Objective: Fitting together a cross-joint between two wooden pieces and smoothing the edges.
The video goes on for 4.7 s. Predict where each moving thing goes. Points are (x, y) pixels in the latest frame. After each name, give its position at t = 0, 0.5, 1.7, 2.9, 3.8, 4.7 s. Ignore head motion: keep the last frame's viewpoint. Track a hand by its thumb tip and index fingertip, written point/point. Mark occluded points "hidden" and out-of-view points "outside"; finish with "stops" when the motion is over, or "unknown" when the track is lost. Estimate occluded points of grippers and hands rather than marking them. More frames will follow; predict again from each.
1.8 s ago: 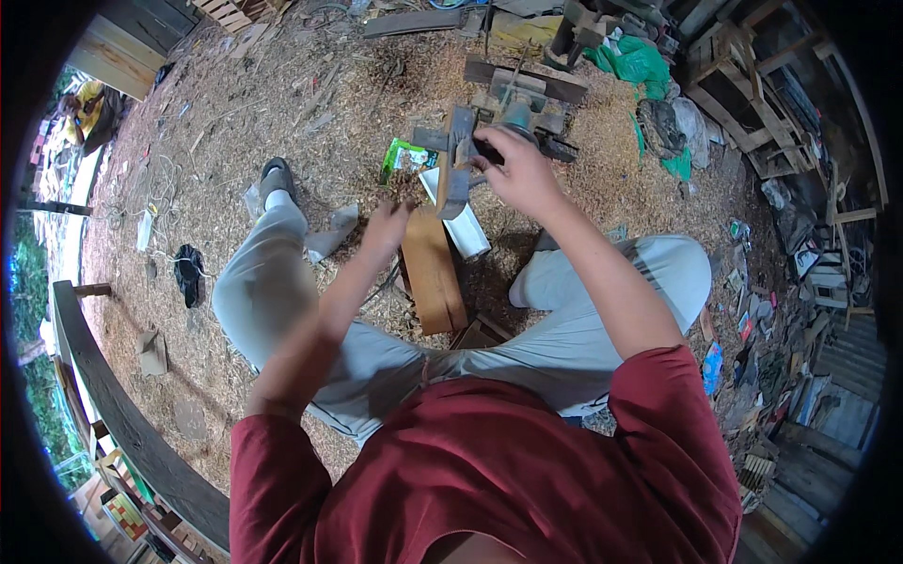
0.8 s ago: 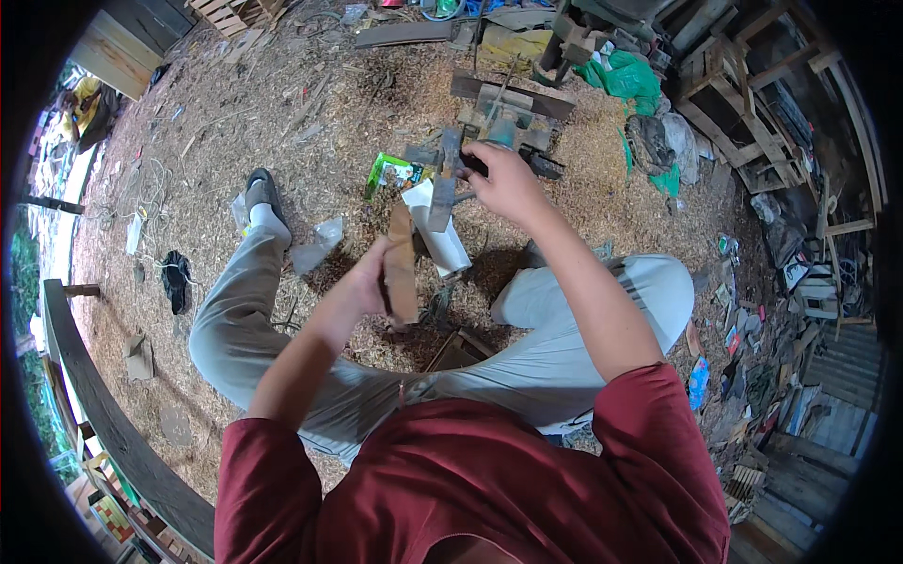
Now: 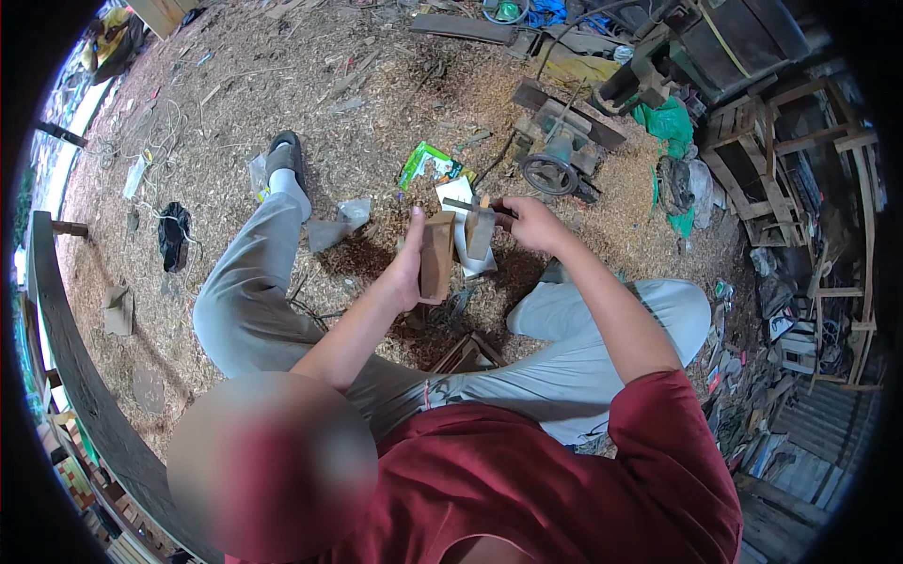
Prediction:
cross-shaped wooden marking gauge: (480, 223) (485, 228) (487, 244) (484, 245) (485, 243) (480, 249)
brown wooden board: (437, 257) (453, 256) (456, 261) (457, 258) stops
left hand: (419, 208)/(452, 239) (464, 242)/(452, 237) (467, 256)/(451, 237) stops
right hand: (490, 219)/(495, 215) (492, 225)/(495, 218) (497, 239)/(492, 233) (497, 238)/(489, 228) (495, 237)/(490, 229) (496, 270)/(489, 232)

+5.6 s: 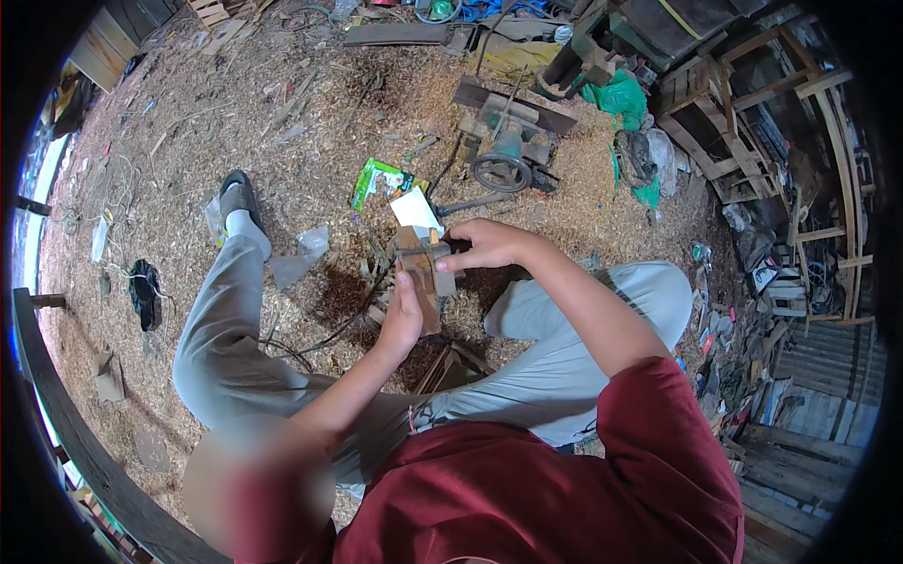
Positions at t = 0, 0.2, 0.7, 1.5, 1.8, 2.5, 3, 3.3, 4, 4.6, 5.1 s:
right hand: (439, 270)/(455, 251) (437, 268)/(459, 254) (439, 267)/(460, 253) (447, 277)/(448, 248) (447, 276)/(447, 247) (442, 268)/(450, 248) (447, 288)/(449, 244) (439, 271)/(449, 249) (441, 270)/(448, 249) (444, 275)/(451, 247) (443, 279)/(450, 245)

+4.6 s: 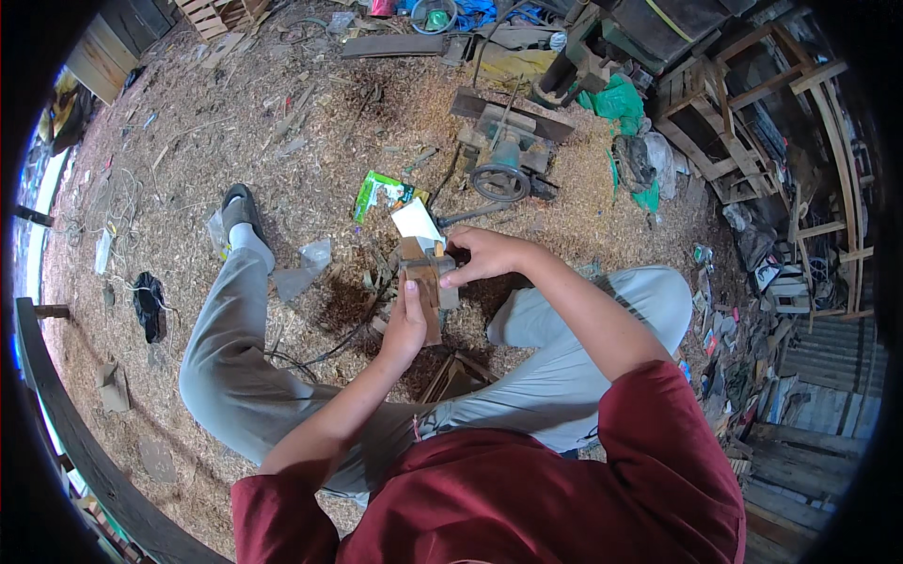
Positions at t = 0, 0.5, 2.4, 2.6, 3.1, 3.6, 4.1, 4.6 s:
cross-shaped wooden marking gauge: (446, 269) (445, 270) (362, 241) (373, 235) (336, 161) (313, 149) (315, 151) (325, 165)
brown wooden board: (425, 288) (425, 289) (448, 328) stops
white board: (415, 221) (415, 221) (419, 234) (423, 234) (423, 156) (371, 125) (393, 160) (415, 146)
left hand: (407, 281)/(413, 285) (406, 282)/(416, 283) (346, 242)/(350, 246) (354, 235)/(355, 240) (316, 162)/(326, 168) (290, 151)/(304, 159) (283, 161)/(298, 162) (294, 162)/(305, 183)
right hand: (446, 286)/(453, 257) (445, 290)/(452, 256) (435, 286)/(447, 253) (434, 286)/(450, 245) (439, 198)/(453, 159) (423, 211)/(413, 125) (456, 219)/(424, 156) (483, 217)/(441, 156)

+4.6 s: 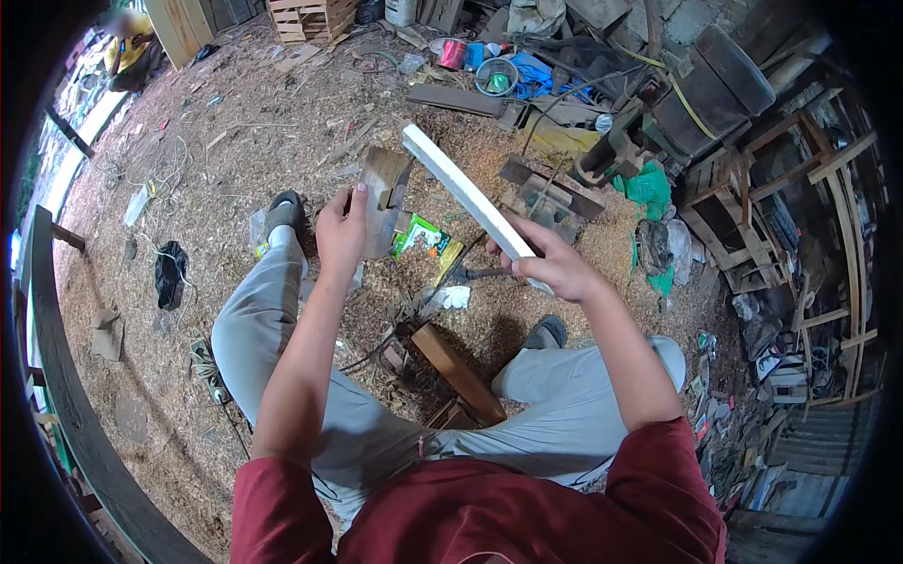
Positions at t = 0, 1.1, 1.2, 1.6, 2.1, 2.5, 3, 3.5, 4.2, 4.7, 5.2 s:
cross-shaped wooden marking gauge: (384, 197) (384, 208) (378, 219) (389, 202) (392, 223) (439, 232) (454, 235) (462, 237) (475, 239) (479, 239) (485, 231)
brown wooden board: (459, 374) (459, 374) (459, 374) (459, 374) (459, 374) (459, 374) (459, 374) (456, 375) (434, 349) (422, 310) (416, 290)
white board: (471, 200) (454, 193) (443, 204) (456, 194) (463, 260) (456, 292) stops
left hand: (358, 187)/(361, 208) (360, 192)/(362, 202) (358, 192)/(359, 203) (363, 191)/(363, 204) (364, 205)/(379, 219) (412, 221)/(439, 238) (433, 236)/(464, 255) (436, 326)/(421, 336) (427, 326)/(393, 314) (443, 330)/(406, 312) (440, 319)/(424, 308)
right hand: (516, 271)/(490, 213) (491, 293)/(490, 218) (493, 289)/(492, 214) (484, 298)/(493, 224) (468, 300)/(489, 259) (469, 253)/(483, 230) (484, 250)/(504, 233) (493, 247)/(510, 227) (503, 247)/(517, 228) (504, 248)/(525, 233) (512, 239)/(527, 224)

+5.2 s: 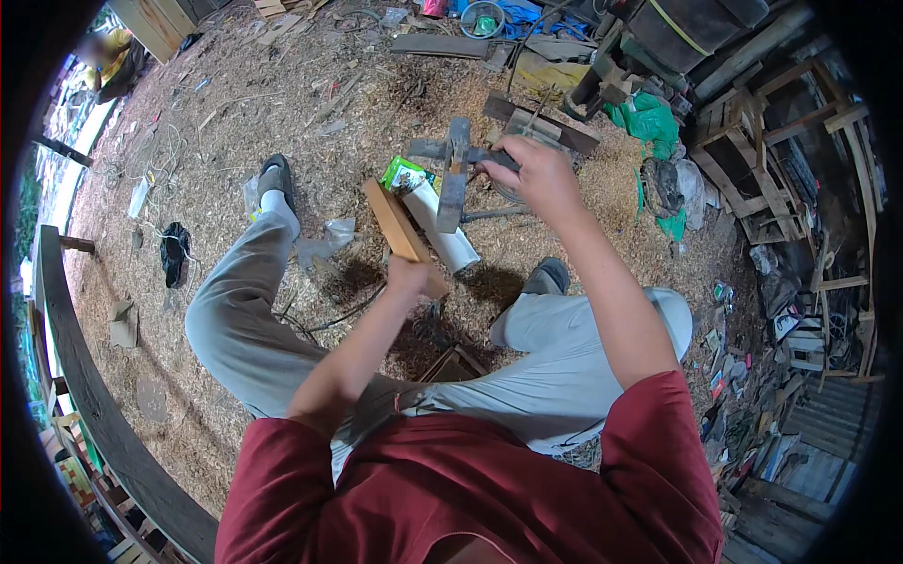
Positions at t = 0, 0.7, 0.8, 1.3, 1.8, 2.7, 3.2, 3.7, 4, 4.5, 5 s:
cross-shaped wooden marking gauge: (454, 165) (429, 179) (429, 183) (432, 192) (442, 212) (420, 237) (419, 225) stops
brown wooden board: (402, 235) (358, 242) (362, 243) (369, 248) (391, 232) (390, 232) (387, 228) (380, 224) (380, 220) stops
left hand: (430, 264)/(415, 254) (342, 201)/(318, 205) (351, 203)/(328, 211) (371, 225)/(370, 222) (405, 264)/(393, 236) (386, 234)/(380, 222) (378, 219)/(377, 209) (376, 220)/(369, 206) (377, 221)/(366, 198) stops
right hand: (483, 171)/(501, 155) (457, 179)/(479, 172) (456, 180)/(479, 175) (456, 191)/(479, 187) (462, 207)/(480, 200) (439, 223)/(452, 224) (433, 214)/(442, 218) (427, 212)/(441, 217) stops

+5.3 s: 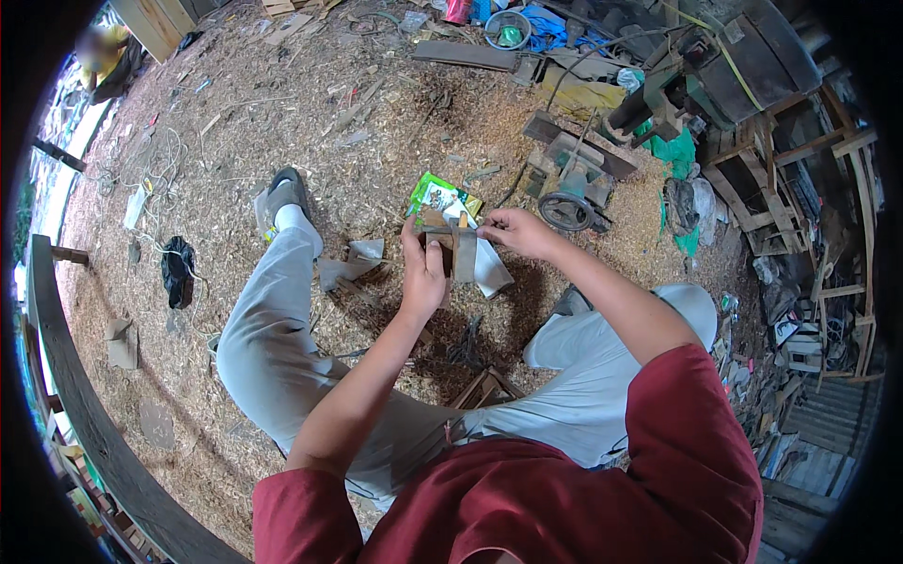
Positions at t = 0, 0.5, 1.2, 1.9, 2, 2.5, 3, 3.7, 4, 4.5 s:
left hand: (431, 243)/(414, 214) (430, 243)/(414, 211) (432, 246)/(415, 213) (428, 246)/(427, 225) (429, 246)/(427, 225) (436, 246)/(433, 227) (438, 246)/(434, 226) (440, 250)/(440, 230) (441, 254)/(429, 224) (436, 251)/(433, 238)
right hand: (475, 235)/(485, 238) (472, 233)/(483, 234) (472, 235)/(485, 237) (473, 236)/(474, 217) (470, 238)/(468, 219) (473, 235)/(466, 223) (464, 258)/(474, 233) (456, 273)/(478, 230) (457, 278)/(481, 229) (460, 266)/(476, 229)

